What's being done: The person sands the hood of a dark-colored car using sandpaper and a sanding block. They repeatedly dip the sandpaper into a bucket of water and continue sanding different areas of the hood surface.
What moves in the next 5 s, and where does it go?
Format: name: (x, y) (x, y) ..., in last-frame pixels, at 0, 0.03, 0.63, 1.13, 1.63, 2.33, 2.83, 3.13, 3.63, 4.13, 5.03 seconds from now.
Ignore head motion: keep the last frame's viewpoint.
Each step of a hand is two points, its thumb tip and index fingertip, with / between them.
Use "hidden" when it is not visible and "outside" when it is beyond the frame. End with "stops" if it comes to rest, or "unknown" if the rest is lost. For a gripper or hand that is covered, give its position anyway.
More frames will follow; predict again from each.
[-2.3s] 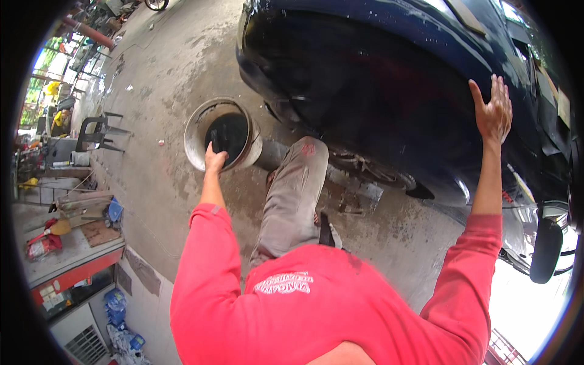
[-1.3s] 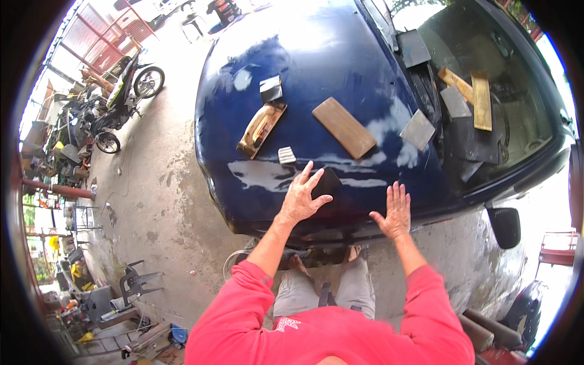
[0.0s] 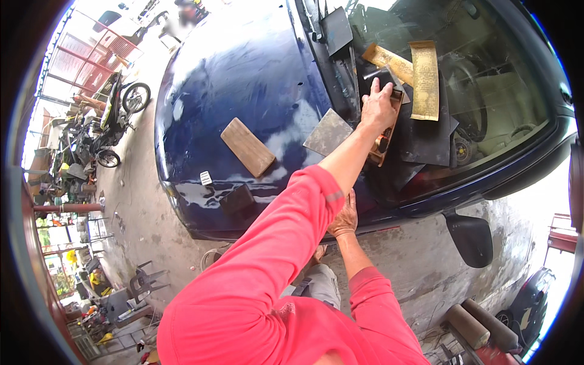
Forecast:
wooden sanding float with handle: (386, 132) (386, 131) (382, 100) stops
yellow-backed 3M sandpaper sheet: hidden hidden hidden hidden hidden hidden (411, 164) (420, 162) (323, 167) (309, 194) (282, 208)
small folded gray sandpaper: (381, 77) (380, 76) (367, 56) (367, 56) hidden hidden hidden hidden hidden hidden hidden
large black sandpaper sheet: (451, 137) (451, 137) (451, 137) (451, 137) (451, 156) (462, 160) stops
left hand: (388, 104)/(386, 85) (390, 103)/(387, 85) (329, 145)/(325, 122) (302, 217)/(295, 189) (301, 218)/(297, 187) (299, 217)/(295, 186) (300, 218)/(296, 186) (301, 218)/(297, 187) (309, 187)/(314, 182) (292, 197)/(292, 194) (270, 203)/(272, 199)
right hand: (323, 211)/(333, 188) (322, 211)/(333, 188) (317, 204)/(329, 180) (442, 173)/(448, 176) (462, 154)/(461, 161) (471, 172)/(471, 173) (396, 171)/(400, 182) (441, 163)/(435, 170) (353, 229)/(351, 216) (356, 221)/(363, 215) (295, 224)/(296, 204)

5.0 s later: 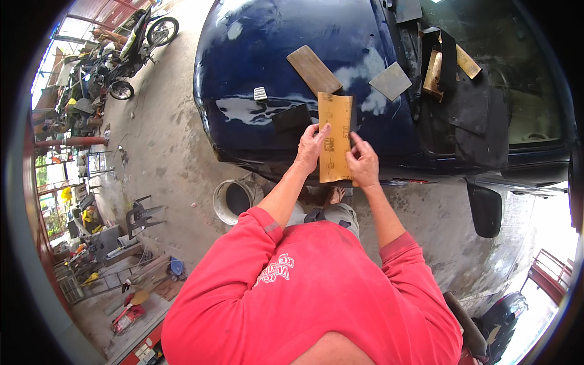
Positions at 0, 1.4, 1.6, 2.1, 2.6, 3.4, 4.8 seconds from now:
yellow-backed 3M sandpaper sheet: (336, 137) (324, 132) (294, 147) (284, 148) (304, 140) (278, 151) (266, 151)
left hand: (328, 128)/(326, 128) (259, 138)/(290, 143) (277, 143)/(279, 132) (271, 137)/(275, 130) (277, 130)/(278, 123) (258, 136)/(258, 131) (237, 140)/(238, 138)
right hand: (348, 153)/(353, 135) (335, 139)/(334, 130) (319, 164)/(305, 137) (296, 173)/(319, 126) (306, 134)/(314, 121) (312, 134)/(311, 128) (296, 148)/(298, 123)

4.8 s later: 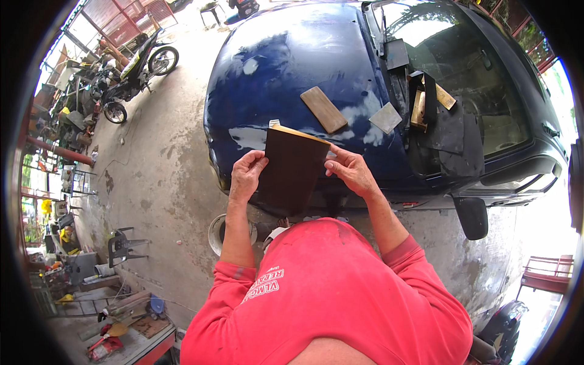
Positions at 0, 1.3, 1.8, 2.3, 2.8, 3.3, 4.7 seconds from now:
yellow-backed 3M sandpaper sheet: (293, 170) (303, 183) (311, 205) (312, 172) (308, 199) (229, 210) (403, 211)
yellow-backed 3M sandpaper half sheet: hidden hidden hidden hidden hidden (421, 154) (454, 111)
left hand: (266, 158)/(266, 156) (301, 174)/(291, 170) (309, 181)/(307, 180) (279, 172)/(282, 176) (269, 182)/(269, 189) (210, 208)/(214, 210) (383, 129)/(367, 114)
right hand: (326, 163)/(324, 145) (311, 166)/(310, 159) (312, 181)/(312, 181) (349, 147)/(336, 150) (342, 176)/(341, 184) (447, 147)/(440, 153) (409, 221)/(409, 216)

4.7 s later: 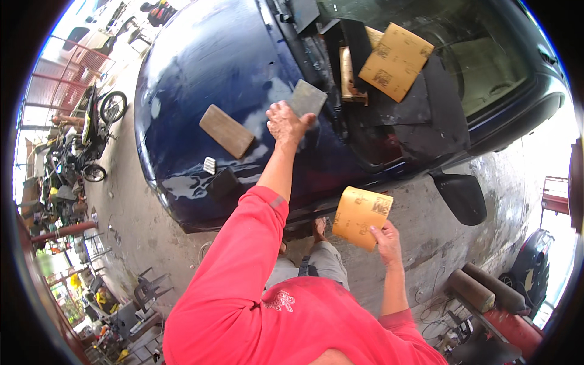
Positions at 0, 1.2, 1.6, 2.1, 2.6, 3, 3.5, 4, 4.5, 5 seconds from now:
gray metal scraper plate: (308, 99) (374, 67) (374, 67) (374, 67) (374, 67) (377, 64) (260, 92) (252, 95) (254, 85) (260, 74)
flat brown wooden block: (226, 130) (248, 145) (277, 171) (304, 185) (323, 163) (325, 187) (319, 160) stops
yellow-backed 3M sandpaper sheet: (361, 217) (321, 177) (295, 182) (289, 175) (306, 161) (337, 158) (304, 160) stops
left hand: (310, 118)/(284, 106) (258, 156)/(238, 133) (287, 207)/(271, 168) (276, 205)/(261, 177) (288, 157)/(285, 144) (367, 81)/(369, 70) (242, 102)/(241, 99) (251, 89)/(242, 86) (250, 76)/(248, 68) (253, 72)/(253, 62)
right hand: (372, 228)/(371, 221) (328, 175)/(322, 161) (291, 166)/(280, 158) (312, 178)/(311, 162) (329, 154)/(328, 147) (324, 155)/(325, 151) (324, 150)/(326, 149) (330, 152)/(333, 151) stops

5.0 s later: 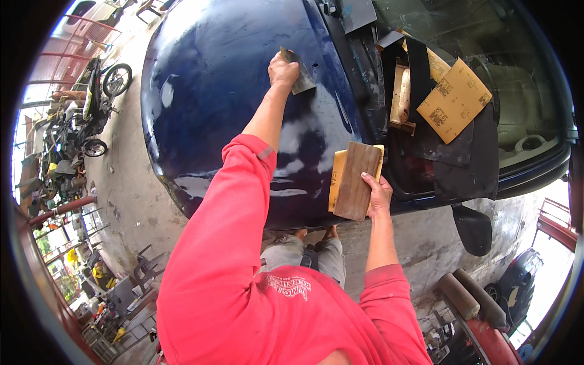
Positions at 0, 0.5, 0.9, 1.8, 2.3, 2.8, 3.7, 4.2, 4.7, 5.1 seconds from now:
gray metal scraper plate: (297, 72) (295, 90) (301, 88) (300, 81) (297, 72) (295, 75) (232, 126) (286, 99) (300, 98) (308, 90)
left hand: (290, 69)/(289, 57) (291, 74)/(291, 63) (295, 76)/(293, 66) (294, 72)/(292, 62) (291, 61)/(290, 53) (291, 68)/(288, 58) (203, 119)/(241, 101) (270, 94)/(283, 89) (298, 91)/(290, 84) (298, 82)/(291, 72)

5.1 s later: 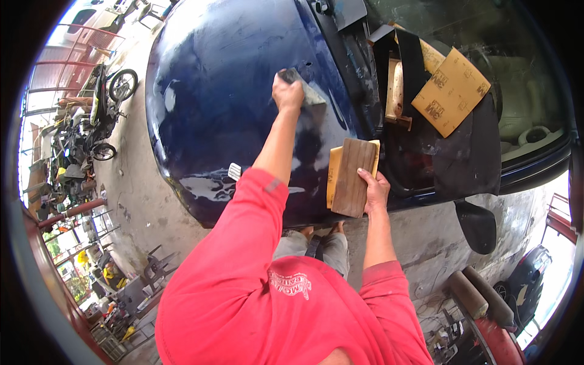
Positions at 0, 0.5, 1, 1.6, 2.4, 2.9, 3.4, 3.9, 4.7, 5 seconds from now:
gray metal scraper plate: (304, 89) (301, 80) (299, 77) (295, 78) (305, 78) (294, 81) (299, 68) (284, 79) (270, 188) (293, 158)
flat brown wooden block: (354, 178) (354, 178) (353, 178) (354, 178) (355, 177) (354, 178) (354, 178) (355, 178) (345, 153) (328, 188)
yellow-backed 3M sandpaper sheet: (335, 175) (335, 175) (335, 176) (336, 176) (336, 176) (334, 176) (334, 176) (337, 175) (328, 160) (312, 194)
left hand: (293, 81)/(286, 72) (291, 74)/(284, 65) (291, 70)/(286, 59) (291, 65)/(286, 55) (295, 75)/(288, 66) (289, 70)/(283, 62) (289, 66)/(285, 57) (284, 75)/(281, 71) (270, 189)/(271, 179) (290, 179)/(286, 155)
right hand: (360, 170)/(361, 169) (360, 170)/(361, 169) (359, 171)/(360, 170) (361, 170)/(362, 169) (361, 169)/(361, 168) (360, 169)/(360, 169) (359, 171)/(360, 170) (362, 170)/(363, 168) (353, 141)/(359, 132) (322, 147)/(317, 133)

